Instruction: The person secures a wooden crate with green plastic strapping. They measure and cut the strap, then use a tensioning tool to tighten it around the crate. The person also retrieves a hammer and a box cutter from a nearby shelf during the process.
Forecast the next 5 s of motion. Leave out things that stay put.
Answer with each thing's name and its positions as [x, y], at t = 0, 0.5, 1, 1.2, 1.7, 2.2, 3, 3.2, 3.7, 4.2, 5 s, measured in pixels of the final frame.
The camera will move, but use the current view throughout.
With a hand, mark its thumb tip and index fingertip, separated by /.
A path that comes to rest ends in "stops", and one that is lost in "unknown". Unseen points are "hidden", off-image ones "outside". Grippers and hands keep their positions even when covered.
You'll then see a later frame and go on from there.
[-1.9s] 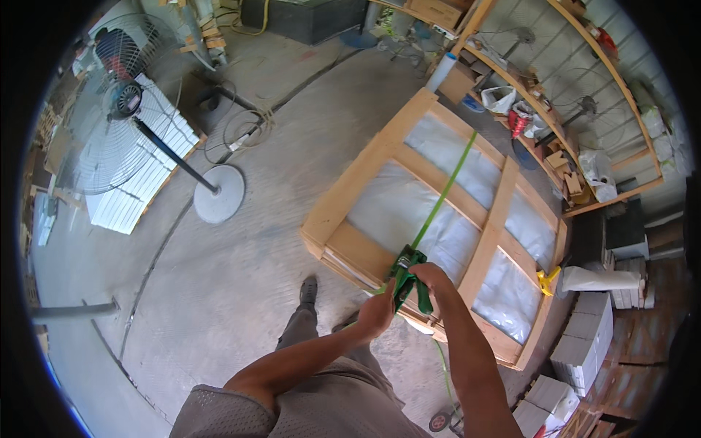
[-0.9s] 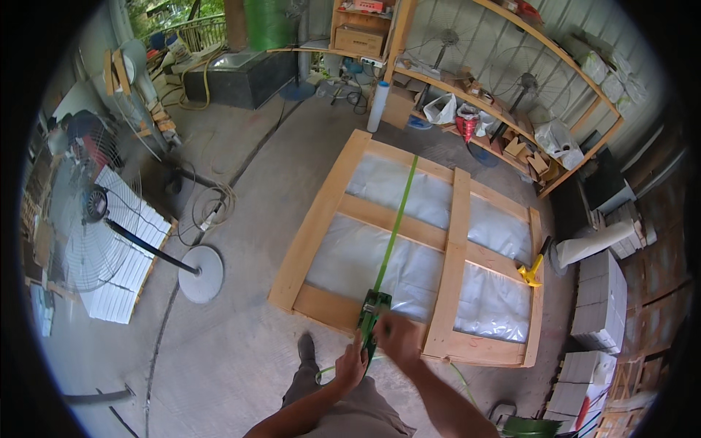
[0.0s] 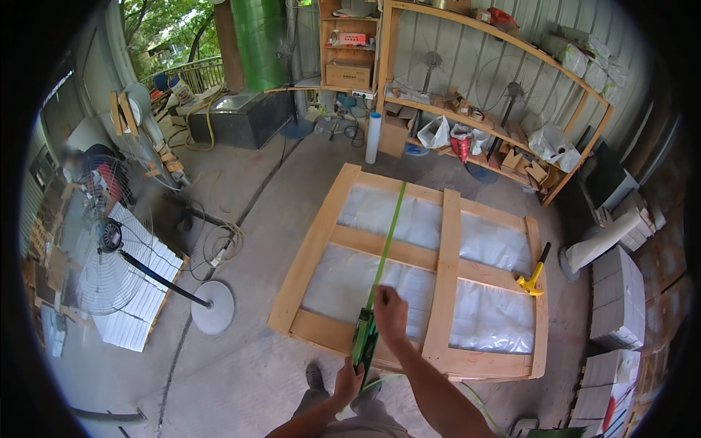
green strap tensioning tool: [365, 337] [373, 333] [363, 334] [362, 333] [365, 325] [383, 316] stops
green plastic strap: [388, 243] [406, 254] stops
left hand: [363, 365]/[354, 363] [376, 369]/[369, 358] [262, 361]/[263, 361] [237, 329]/[242, 333] [228, 273]/[228, 278] [237, 221]/[237, 225] [295, 154]/[293, 159] [305, 147]/[302, 152] [346, 132]/[344, 134] [376, 139]/[374, 141] [397, 140]/[393, 141]
right hand: [377, 291]/[377, 293] [404, 286]/[399, 285] [416, 295]/[410, 295] [421, 301]/[414, 301] [419, 326]/[413, 326] [427, 372]/[426, 381] [392, 218]/[401, 221] [404, 193]/[416, 198] [401, 195]/[406, 202] [462, 218]/[462, 226] [544, 284]/[534, 289]

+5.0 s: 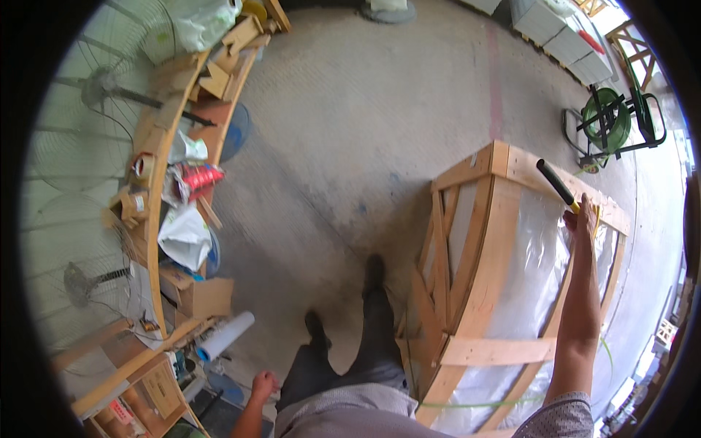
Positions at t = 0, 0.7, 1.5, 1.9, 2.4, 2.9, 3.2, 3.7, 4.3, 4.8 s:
yellow claw hammer with black grip: [572, 204] [395, 336] [407, 311] [406, 312] [404, 309] [382, 319] [358, 334] [406, 312] [404, 310] [348, 350]
left hand: [272, 372]/[275, 375] [275, 352]/[276, 353] [304, 361]/[299, 354] [304, 360]/[300, 353] [302, 360]/[298, 354] [301, 361]/[297, 356] [293, 359]/[291, 357] [301, 371]/[297, 366] [303, 370]/[297, 366] [297, 356]/[294, 354]
right hand: [585, 196]/[575, 204] [398, 351]/[397, 360] [407, 314]/[408, 322] [406, 314]/[408, 321] [403, 311]/[405, 319] [378, 326]/[383, 334] [357, 344]/[360, 354] [402, 322]/[406, 321] [399, 316]/[404, 323] [349, 364]/[354, 365]

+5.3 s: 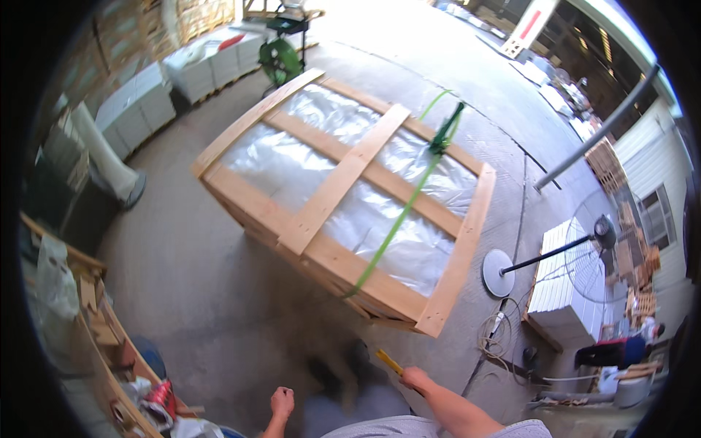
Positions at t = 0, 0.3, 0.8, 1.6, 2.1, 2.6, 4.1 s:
yellow claw hammer with black grip: [391, 364] [431, 385] [481, 369] hidden hidden [524, 211] [428, 90]
left hand: [290, 390]/[288, 391] [335, 352]/[333, 352] [426, 315]/[423, 315] [480, 190]/[474, 191] [471, 175]/[462, 169] [475, 175]/[466, 167] [470, 154]/[469, 158]
right hand: [403, 379]/[406, 380] [432, 401]/[436, 404] [482, 356]/[480, 362] [516, 296]/[514, 302] [521, 279]/[522, 284] [525, 215]/[527, 217] [443, 92]/[439, 91]

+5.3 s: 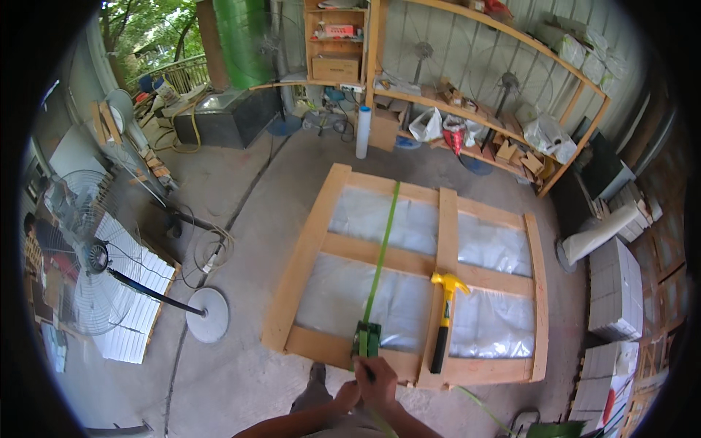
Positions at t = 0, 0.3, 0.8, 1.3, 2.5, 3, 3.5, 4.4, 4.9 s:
green strap tensioning tool: [366, 344] [367, 343] [363, 343] [366, 341] [365, 341] [373, 365] [392, 360] hidden hidden
left hand: [367, 383]/[366, 391] [376, 380]/[376, 391] [372, 381]/[375, 386] [374, 388]/[377, 386] [371, 391]/[368, 401] [368, 375]/[367, 385] [365, 369]/[362, 382] [347, 347]/[334, 339] [481, 414]/[472, 400]
right hand: [360, 364]/[360, 358] [390, 278]/[388, 276] [383, 323]/[383, 323] [377, 351]/[377, 347] [391, 303]/[388, 298] [382, 308]/[383, 303] [351, 384]/[354, 376] outside outside

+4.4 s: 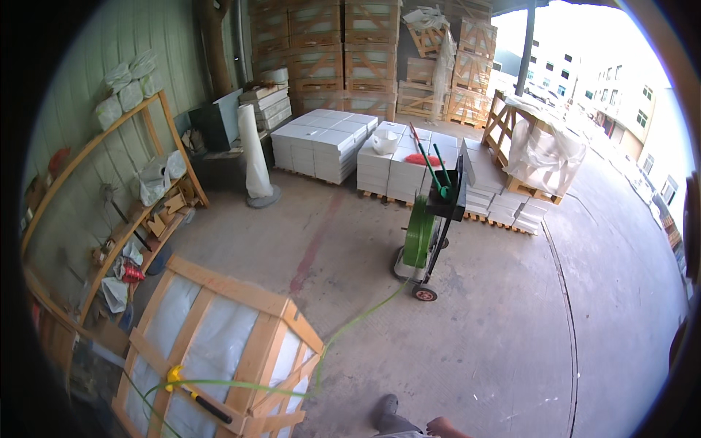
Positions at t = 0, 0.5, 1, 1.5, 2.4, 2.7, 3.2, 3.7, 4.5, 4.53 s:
long-handled green strap crimper: [437, 174] [437, 174] [437, 174] [436, 163] [406, 140] [346, 183] [308, 228] [207, 336] hidden hidden
left hand: outside [308, 372]/[296, 375] [332, 285]/[326, 291] [332, 282]/[329, 290] [346, 292]/[345, 296] [358, 201]/[348, 196] [318, 281]/[315, 292] [221, 370]/[224, 374] [301, 284]/[296, 289] [306, 284]/[303, 288]
right hand: [426, 425]/[424, 429] [438, 334]/[437, 336] [431, 243]/[433, 247] [440, 192]/[449, 190] [428, 178]/[438, 172] [387, 206]/[378, 190] [333, 238]/[315, 230] [417, 222]/[417, 223] [452, 211]/[455, 215] [452, 212]/[455, 215]

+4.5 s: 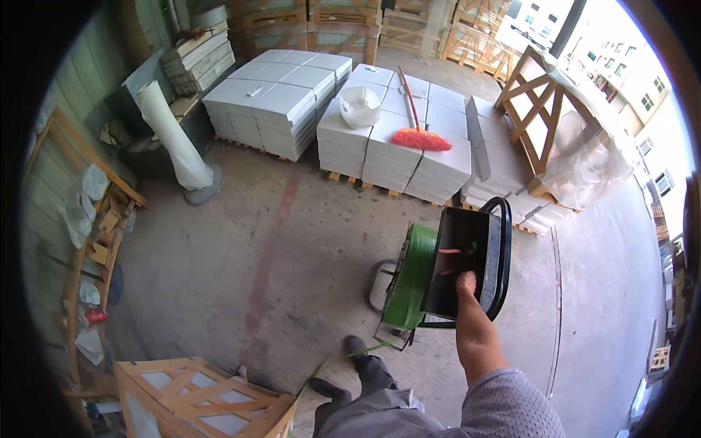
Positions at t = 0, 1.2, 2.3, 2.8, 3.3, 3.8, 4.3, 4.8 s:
small metal strap seals: hidden hidden [335, 378] [338, 378] [344, 374] [335, 397] hidden hidden
small dark scissors: hidden hidden hidden hidden hidden hidden [351, 386] outside
left hand: outside [283, 410]/[289, 412] [334, 366]/[343, 366] [333, 364]/[346, 367] [345, 359]/[353, 365] [329, 386]/[337, 390] [322, 433]/[334, 429] outside
right hand: [460, 273]/[462, 276] [453, 273]/[457, 274] [456, 283]/[456, 283] [441, 292]/[445, 291] [407, 293]/[405, 292] [457, 231]/[449, 236] [399, 260]/[401, 257] outside

